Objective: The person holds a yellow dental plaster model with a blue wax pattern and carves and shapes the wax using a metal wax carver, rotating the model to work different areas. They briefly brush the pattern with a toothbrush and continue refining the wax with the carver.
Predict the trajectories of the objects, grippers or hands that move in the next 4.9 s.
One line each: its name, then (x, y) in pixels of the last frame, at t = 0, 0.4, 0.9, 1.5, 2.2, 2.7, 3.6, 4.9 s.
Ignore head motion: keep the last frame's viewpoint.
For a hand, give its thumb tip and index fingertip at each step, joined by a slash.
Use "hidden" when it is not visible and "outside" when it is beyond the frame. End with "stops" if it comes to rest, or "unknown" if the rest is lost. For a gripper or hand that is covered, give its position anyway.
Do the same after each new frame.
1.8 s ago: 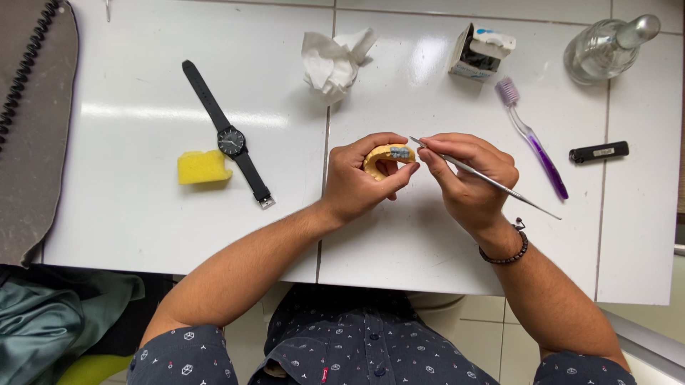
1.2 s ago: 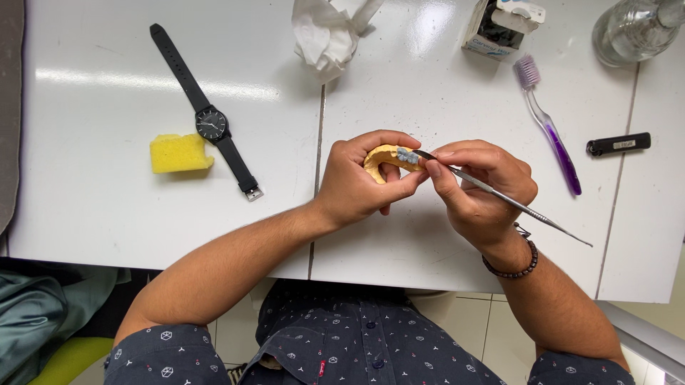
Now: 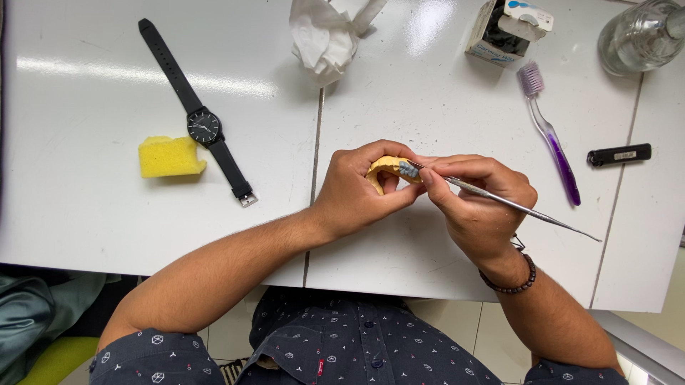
metal wax carver: (503, 201) (498, 197) (480, 206) (478, 203) (481, 213) (477, 210) (473, 214) (476, 219)
left hand: (422, 189)/(416, 166) (421, 187)/(400, 164) (412, 180)/(392, 161) (410, 179)/(391, 161) (417, 189)/(395, 168) (418, 188)/(394, 167) (416, 185)/(392, 164) (414, 182)/(394, 162)
right hand: (427, 171)/(441, 166) (426, 168)/(438, 172) (417, 173)/(425, 179) (414, 171)/(422, 177) (417, 175)/(430, 184) (417, 174)/(428, 183) (414, 176)/(424, 182) (417, 173)/(430, 182)

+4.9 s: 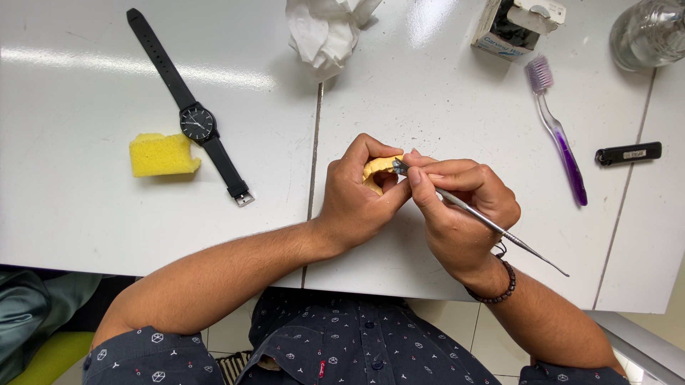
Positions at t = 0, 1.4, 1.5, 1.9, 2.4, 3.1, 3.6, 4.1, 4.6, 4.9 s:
metal wax carver: (479, 217) (479, 218) (478, 219) (483, 217) (477, 217) (481, 216) (481, 215) (485, 215) (481, 218) (514, 185)
right hand: (419, 169)/(433, 178) (419, 173)/(433, 182) (417, 175)/(431, 184) (422, 174)/(436, 181) (416, 171)/(430, 181) (419, 171)/(433, 180) (418, 170)/(431, 179) (421, 169)/(432, 178) (417, 172)/(431, 181) (461, 146)/(470, 146)

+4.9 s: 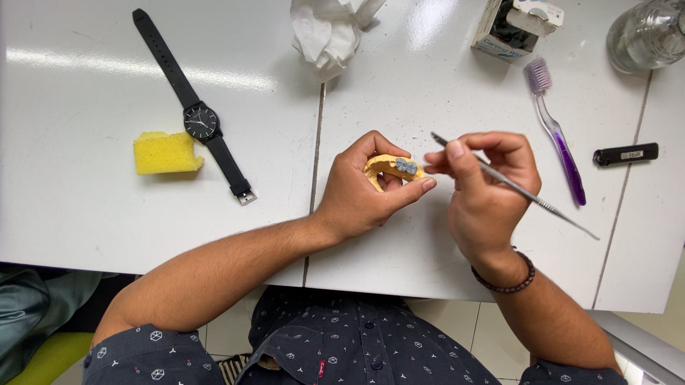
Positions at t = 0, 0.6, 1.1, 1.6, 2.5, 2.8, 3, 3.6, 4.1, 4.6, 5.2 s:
yellow dental model with blue wax: (393, 166) (393, 163) (392, 161) (393, 162) (378, 164) (374, 157) (386, 161) (387, 161) (388, 160) (392, 163) (392, 167)
metal wax carver: (513, 185) (500, 203) (505, 159) (509, 143) (509, 143) (509, 143) (509, 143) (509, 143) (518, 146) (655, 122) (553, 151)
purple toothbrush: (555, 132) (555, 132) (555, 132) (560, 121) (454, 181) (451, 180) (519, 157) (572, 143) stops
left hand: (426, 185)/(402, 165) (425, 180)/(401, 162) (425, 180)/(402, 158) (425, 181)/(403, 158) (414, 186)/(393, 166) (409, 180)/(391, 155) (418, 176)/(401, 153) (419, 179)/(412, 153) (420, 177)/(412, 151) (425, 183)/(419, 156) (425, 188)/(418, 159)
right hand: (460, 148)/(469, 148) (466, 143)/(440, 125) (505, 133)/(488, 131) (564, 120)/(567, 106) (456, 187)/(448, 172) (451, 187)/(447, 175) (517, 158)/(513, 152) (505, 146)/(522, 127) (513, 143)/(523, 117) (603, 118)/(606, 110) (553, 121)/(496, 116)

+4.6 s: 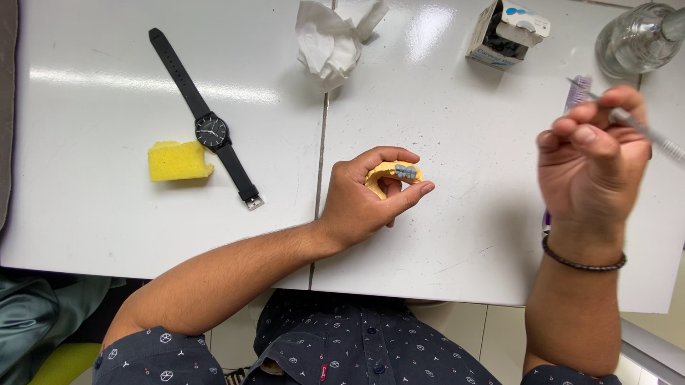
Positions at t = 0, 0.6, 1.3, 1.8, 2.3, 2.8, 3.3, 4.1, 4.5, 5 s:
yellow dental model with blue wax: (393, 172) (393, 176) (394, 175) (394, 176) (394, 177) (393, 175) (394, 181) (398, 186) (397, 186) (390, 187)
metal wax carver: (637, 126) (541, 155) (541, 164) (535, 169) (529, 173) (530, 171) (530, 169) (516, 189) (506, 196) (494, 226)
left hand: (425, 190)/(419, 165) (425, 196)/(418, 168) (426, 195)/(419, 169) (425, 196)/(417, 170) (425, 197)/(419, 172) (424, 196)/(417, 171) (423, 197)/(419, 173) (425, 209)/(418, 186) (426, 196)/(424, 174) (416, 190)/(416, 168)
right hand: (594, 125)/(596, 118) (546, 129)/(491, 126) (482, 135)/(483, 121) (470, 141)/(476, 129) (466, 146)/(471, 133) (465, 146)/(470, 137) (467, 145)/(471, 140) (442, 175)/(451, 168) (440, 183)/(444, 174) (422, 189)/(433, 196)

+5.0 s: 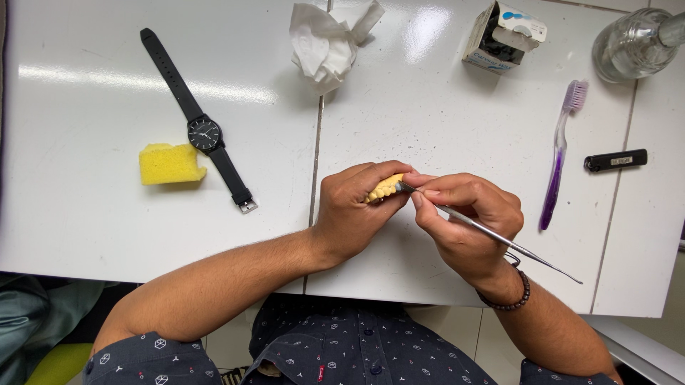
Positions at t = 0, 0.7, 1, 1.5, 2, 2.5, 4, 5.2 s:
metal wax carver: (489, 232) (486, 231) (484, 231) (483, 231) (482, 232) (488, 230) (486, 228) (555, 136)
left hand: (413, 191)/(413, 169) (410, 190)/(408, 170) (410, 188)/(407, 168) (411, 190)/(409, 170) (412, 191)/(410, 171) (410, 191)/(408, 170) (409, 191)/(406, 169) (427, 204)/(420, 178)
right hand: (418, 191)/(429, 198) (414, 192)/(427, 199) (415, 191)/(425, 196) (412, 193)/(423, 196) (411, 193)/(422, 196) (416, 190)/(427, 195) (417, 188)/(427, 193) (534, 133)/(504, 146)

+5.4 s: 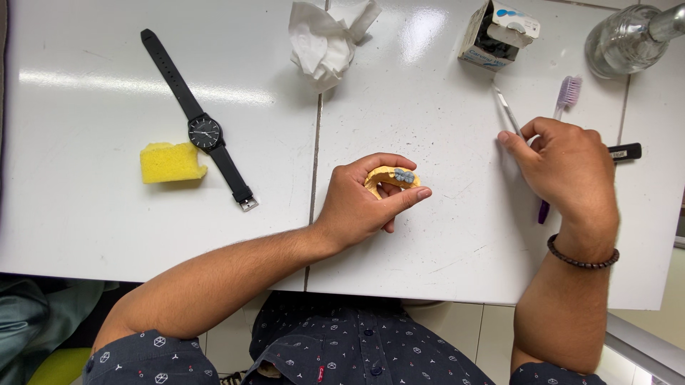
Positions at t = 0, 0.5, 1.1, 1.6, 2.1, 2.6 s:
metal wax carver: (519, 134) (457, 157) (457, 157) (457, 157) (457, 157) (503, 131)
purple toothbrush: (555, 148) (563, 114) (471, 161) (501, 139) (542, 138) (542, 138)
right hand: (509, 139)/(518, 151) (554, 124)/(553, 111) (461, 166)/(465, 146) (488, 142)/(495, 128) (481, 186)/(503, 174) (477, 164)/(482, 158)

